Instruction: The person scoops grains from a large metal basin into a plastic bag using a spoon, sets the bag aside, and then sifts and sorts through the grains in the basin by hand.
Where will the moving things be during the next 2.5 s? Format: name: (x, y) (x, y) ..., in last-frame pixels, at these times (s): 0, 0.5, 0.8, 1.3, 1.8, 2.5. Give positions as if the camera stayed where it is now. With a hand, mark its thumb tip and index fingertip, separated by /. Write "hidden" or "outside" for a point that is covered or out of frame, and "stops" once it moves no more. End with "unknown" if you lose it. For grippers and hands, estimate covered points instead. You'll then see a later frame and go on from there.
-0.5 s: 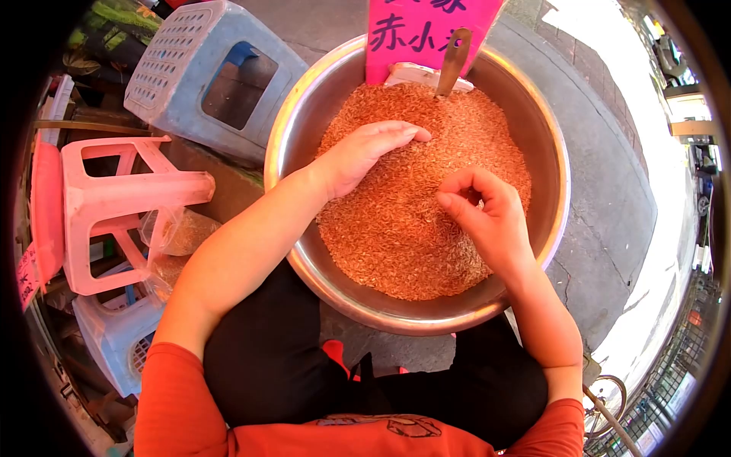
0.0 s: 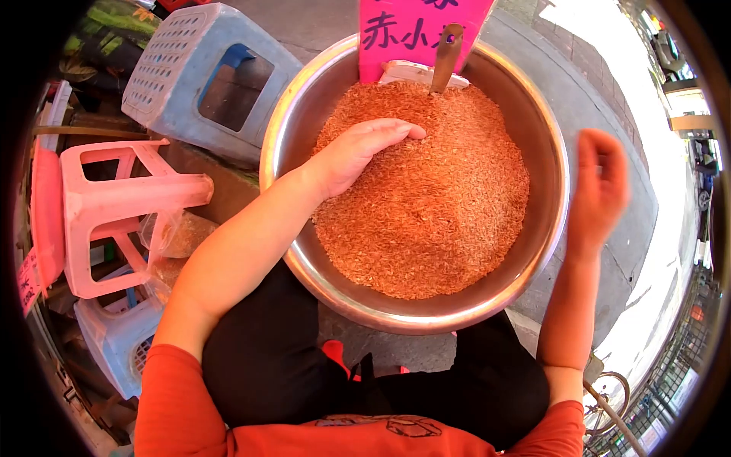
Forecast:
right hand: (582, 140)/(580, 136) (429, 219)/(427, 211) (428, 213)/(429, 208) (426, 218)/(426, 211) (443, 204)/(442, 195) (422, 228)/(411, 221)

